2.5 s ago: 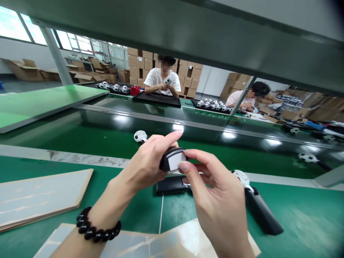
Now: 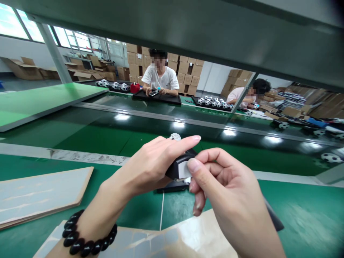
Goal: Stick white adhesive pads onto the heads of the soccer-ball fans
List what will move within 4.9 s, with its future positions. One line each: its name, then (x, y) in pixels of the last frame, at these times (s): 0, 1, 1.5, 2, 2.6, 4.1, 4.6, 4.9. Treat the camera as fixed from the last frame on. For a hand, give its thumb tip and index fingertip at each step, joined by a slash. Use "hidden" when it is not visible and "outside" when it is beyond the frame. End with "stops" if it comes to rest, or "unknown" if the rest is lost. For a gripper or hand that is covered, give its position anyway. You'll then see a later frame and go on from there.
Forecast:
soccer-ball fan with black handle: (178, 159) (171, 171) (173, 169) (171, 162) (156, 141) hidden (163, 149) (171, 170)
soccer-ball fan with black handle: hidden (195, 144) (195, 144) (195, 144) (212, 147) (221, 177) stops
white adhesive pad: (184, 169) (175, 177) (175, 174) (173, 165) (158, 139) (179, 152) (215, 150) (185, 174)
right hand: (187, 155)/(191, 174) (179, 165)/(177, 169) (186, 160)/(173, 164) (173, 176)/(169, 153) (212, 152)/(215, 149) (187, 152)/(182, 150) (224, 140)/(225, 155) (181, 155)/(195, 177)

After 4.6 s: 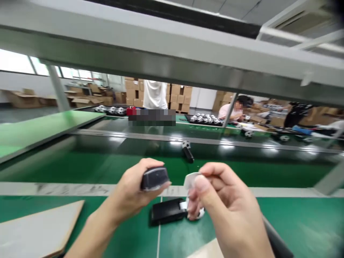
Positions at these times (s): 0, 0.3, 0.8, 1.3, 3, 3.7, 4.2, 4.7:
soccer-ball fan with black handle: (154, 178) (160, 201) (162, 202) (163, 203) (162, 192) (190, 162) stops
soccer-ball fan with black handle: (188, 150) (188, 150) (188, 150) (188, 150) (188, 150) (222, 152) (156, 178) (127, 175)
white adhesive pad: (191, 181) (168, 205) (167, 207) (167, 207) (162, 193) (195, 171) (195, 171) hidden
left hand: (163, 180)/(160, 170) (163, 196)/(171, 188) (170, 197)/(173, 188) (172, 197)/(173, 189) unknown
right hand: (197, 171)/(202, 183) (164, 188)/(180, 207) (168, 190)/(181, 211) (169, 190)/(179, 212) (153, 209)/(150, 185) (220, 151)/(223, 151) (181, 223)/(181, 233) outside

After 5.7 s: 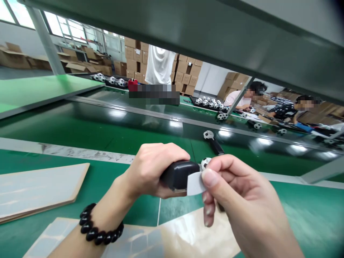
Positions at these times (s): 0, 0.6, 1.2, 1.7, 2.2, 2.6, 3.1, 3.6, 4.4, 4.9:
soccer-ball fan with black handle: (178, 182) (178, 182) (178, 182) (178, 182) (178, 182) (178, 182) (184, 173) (157, 160) (179, 159) (184, 171)
soccer-ball fan with black handle: (179, 175) (179, 175) (179, 175) (170, 175) (170, 172) (183, 149) (241, 151) stops
white adhesive pad: (196, 183) (190, 178) (188, 178) (177, 180) (173, 175) (189, 148) (185, 153) (185, 153) hidden hidden
white adhesive pad: hidden hidden hidden hidden hidden hidden hidden hidden (203, 207) (191, 175)
left hand: (196, 189)/(190, 167) (200, 189)/(190, 165) (200, 191)/(190, 165) (189, 194)/(186, 148) (185, 183)/(175, 141) (184, 158)/(184, 127) (172, 180)/(168, 175) (157, 123)/(157, 135) (199, 173)/(188, 155) (200, 176)/(196, 165)
right hand: (195, 164)/(204, 182) (194, 165)/(202, 178) (195, 163)/(199, 180) (178, 169)/(161, 165) (159, 194)/(157, 166) (178, 155)/(179, 144) (175, 221)/(174, 230) outside/(159, 250) (201, 196)/(204, 211) (194, 165)/(201, 178)

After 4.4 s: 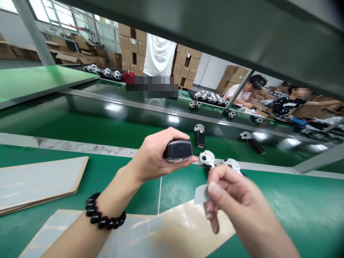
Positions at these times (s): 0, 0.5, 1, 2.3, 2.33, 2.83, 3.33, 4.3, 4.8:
soccer-ball fan with black handle: (178, 150) (183, 161) (183, 161) (183, 161) (184, 160) (186, 159) (185, 137) stops
soccer-ball fan with black handle: (209, 162) (209, 162) (209, 162) (209, 162) (209, 162) (209, 162) (209, 162) (170, 131) (174, 139)
white adhesive pad: (202, 194) (191, 164) (191, 163) (186, 164) (187, 164) (184, 165) (184, 138) (180, 146) (180, 146)
left hand: (198, 163)/(187, 146) (199, 165)/(195, 155) (203, 167)/(197, 155) (201, 177)/(197, 151) (200, 176)/(197, 150) (197, 180)/(192, 128) (180, 153)/(183, 121) (183, 138)/(173, 129) (191, 146)/(180, 135)
right hand: (200, 184)/(202, 198) (194, 154)/(201, 167) (195, 154)/(201, 166) (212, 142)/(208, 149) (202, 147)/(202, 151) (191, 153)/(184, 161) (176, 145)/(177, 132) outside/(162, 251) unknown

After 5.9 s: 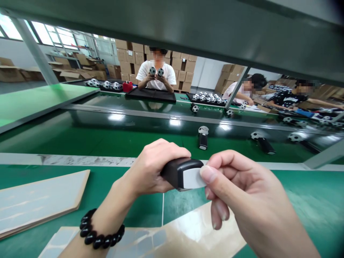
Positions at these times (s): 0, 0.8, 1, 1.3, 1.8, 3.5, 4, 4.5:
soccer-ball fan with black handle: (250, 186) (250, 186) (250, 186) (250, 186) (250, 186) (141, 119) (152, 140) (183, 169)
soccer-ball fan with black handle: (181, 173) (180, 173) (180, 174) (180, 174) (176, 179) (190, 148) stops
white adhesive pad: (193, 178) (192, 179) (192, 178) (191, 178) (181, 188) (188, 162) stops
left hand: (195, 176)/(190, 164) (194, 176)/(189, 163) (194, 176)/(189, 163) (189, 172)/(189, 163) (187, 190)/(189, 142) (163, 123)/(151, 122) (176, 141)/(162, 138) (190, 175)/(188, 162)
right hand: (195, 169)/(203, 183) (195, 165)/(205, 177) (194, 166)/(204, 178) (199, 163)/(201, 181) (178, 172)/(158, 170) outside unknown

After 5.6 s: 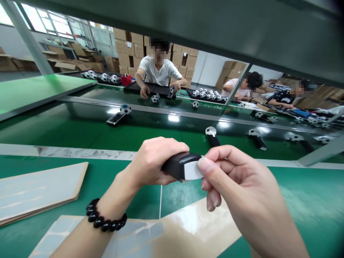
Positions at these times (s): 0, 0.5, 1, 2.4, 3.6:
soccer-ball fan with black handle: (182, 166) (181, 165) (169, 171) (199, 133) (199, 133)
soccer-ball fan with black handle: hidden (168, 108) (168, 108) (165, 124) (168, 163)
white adhesive pad: (193, 171) (193, 168) (172, 179) (205, 144) hidden
left hand: (191, 168)/(187, 158) (187, 166)/(186, 157) (181, 186)/(180, 136) (159, 129)/(162, 123) (192, 177)/(179, 150)
right hand: (193, 164)/(201, 172) (211, 152)/(206, 163) (173, 173)/(159, 163) (164, 235)/(160, 227) (189, 160)/(200, 169)

